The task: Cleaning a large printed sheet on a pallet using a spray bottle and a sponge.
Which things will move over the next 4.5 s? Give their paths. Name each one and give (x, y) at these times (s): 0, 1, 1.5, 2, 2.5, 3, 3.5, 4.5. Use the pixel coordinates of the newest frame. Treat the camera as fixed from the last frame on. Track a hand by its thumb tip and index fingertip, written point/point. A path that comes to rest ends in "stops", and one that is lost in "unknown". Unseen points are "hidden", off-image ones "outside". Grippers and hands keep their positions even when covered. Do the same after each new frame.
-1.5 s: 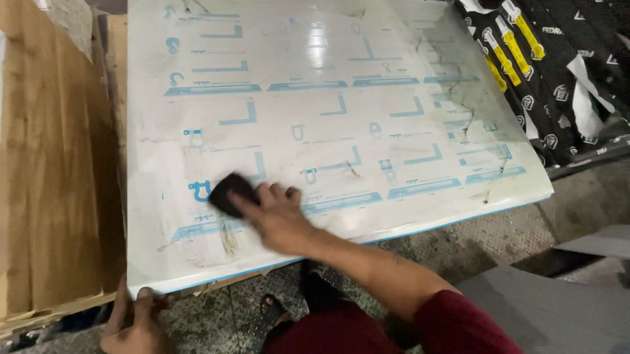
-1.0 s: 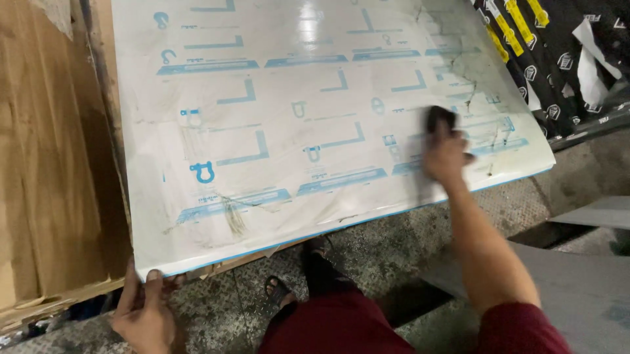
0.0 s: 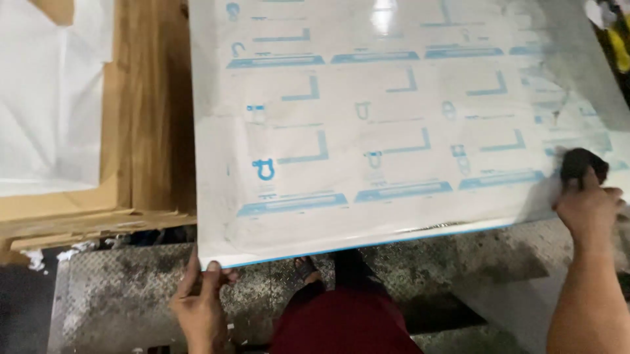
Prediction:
black sponge: (583, 167) (377, 136) (267, 74) outside outside outside outside outside
large white sheet with blue print: (399, 88) (405, 83) (387, 73) (331, 58) (401, 77) (376, 108) (379, 112) (387, 96)
left hand: (211, 264)/(195, 244) (182, 120)/(186, 113) (191, 126)/(199, 118) (196, 129)/(201, 117) (199, 137)/(200, 124) (178, 143)/(174, 133) (183, 141)/(178, 136) (186, 136)/(186, 125)
right hand: (575, 181)/(593, 172) (397, 159)/(382, 131) (287, 89)/(268, 64) outside outside outside outside outside

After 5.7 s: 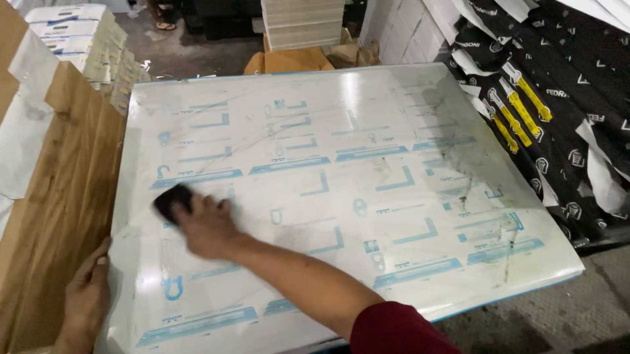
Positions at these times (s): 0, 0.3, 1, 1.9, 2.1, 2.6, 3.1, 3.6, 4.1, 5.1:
black sponge: (174, 203) (329, 157) (209, 238) (304, 220) (490, 209) (225, 344) (538, 250) (518, 171) (522, 176) (381, 156)
large white sheet with blue print: (320, 187) (315, 189) (318, 193) (315, 189) (317, 189) (309, 206) (313, 210) (322, 193) (352, 210) hidden
left hand: (101, 257)/(109, 242) (102, 255)/(107, 242) (102, 259)/(108, 242) (105, 255)/(110, 240) (106, 256)/(110, 240) (109, 260)/(118, 248) (93, 352)/(115, 341) (373, 333)/(371, 325) (364, 337)/(372, 337) unknown
right hand: (203, 226)/(189, 200) (345, 181)/(331, 160) (251, 251)/(223, 227) (331, 255)/(314, 227) (466, 224)/(479, 203) outside/(231, 334) (541, 269)/(555, 240) (524, 180)/(533, 168) (533, 185)/(529, 164) (399, 165)/(383, 153)

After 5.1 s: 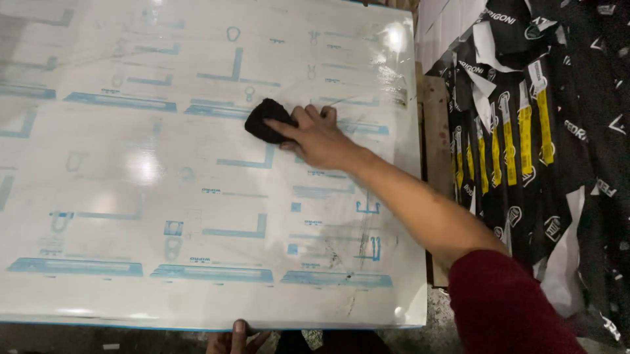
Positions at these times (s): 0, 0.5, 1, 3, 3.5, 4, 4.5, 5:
black sponge: (269, 121) (316, 31) (413, 72) (402, 13) (373, 11) (402, 43) (404, 102) (420, 231)
large white sheet with blue print: hidden hidden (191, 138) hidden hidden (190, 144) (189, 141) (214, 186)
right hand: (289, 139)/(276, 117) (338, 45)/(330, 20) (414, 90)/(415, 71) (399, 21)/(401, 3) (381, 37)/(378, 9) (401, 72)/(393, 52) (410, 134)/(402, 112) (414, 268)/(416, 239)

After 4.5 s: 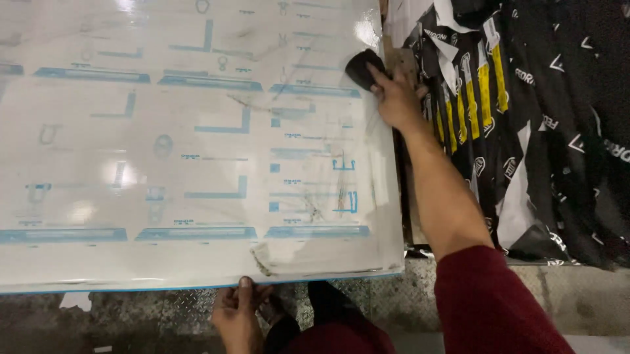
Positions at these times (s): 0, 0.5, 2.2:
black sponge: (365, 69) (388, 188) (283, 11)
large white sheet with blue print: (162, 118) (190, 156) (162, 142)
left hand: (245, 280)/(249, 280) (247, 282)/(254, 285) (251, 303)/(243, 298)
right hand: (373, 99)/(364, 79) (386, 223)/(385, 195) (276, 66)/(262, 47)

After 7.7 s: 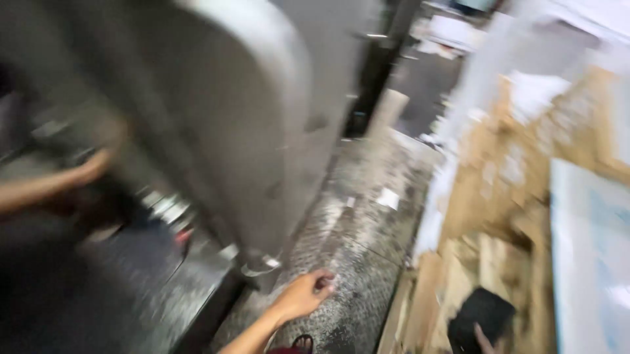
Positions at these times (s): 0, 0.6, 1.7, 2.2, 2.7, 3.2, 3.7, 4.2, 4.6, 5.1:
black sponge: hidden outside hidden outside outside outside (619, 211) outside outside outside
large white sheet with blue print: (596, 261) (596, 261) outside outside outside outside outside outside outside outside
left hand: (334, 289)/(331, 277) (512, 329)/(513, 312) outside/(599, 353) (572, 242)/(565, 236) (538, 196)/(532, 194) (583, 194)/(589, 193) (579, 193)/(583, 195) (572, 195)/(574, 193) (577, 192)/(585, 191) (587, 194)/(596, 194)

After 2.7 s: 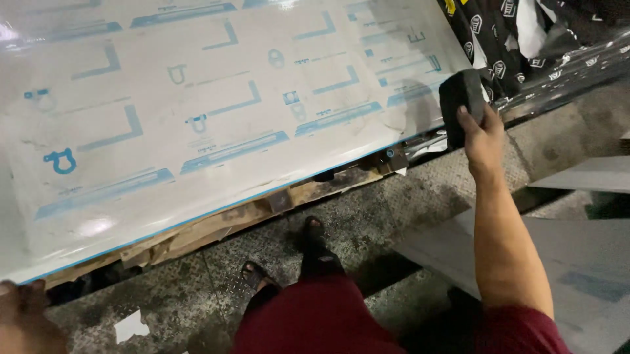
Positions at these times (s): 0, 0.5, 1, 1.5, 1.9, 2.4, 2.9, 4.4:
black sponge: (463, 104) (270, 155) outside (411, 77) outside (357, 45) (113, 65) outside
large white sheet with blue print: (226, 79) (213, 95) (206, 69) (204, 68) (206, 66) (201, 45) (197, 59) (198, 59)
left hand: (31, 298)/(34, 308) outside outside (1, 292)/outside outside outside outside outside
right hand: (464, 109)/(466, 98) (266, 175)/(276, 145) (5, 248)/(30, 225) (392, 95)/(409, 80) (33, 244)/(1, 217) (363, 71)/(366, 45) (128, 95)/(115, 71) outside

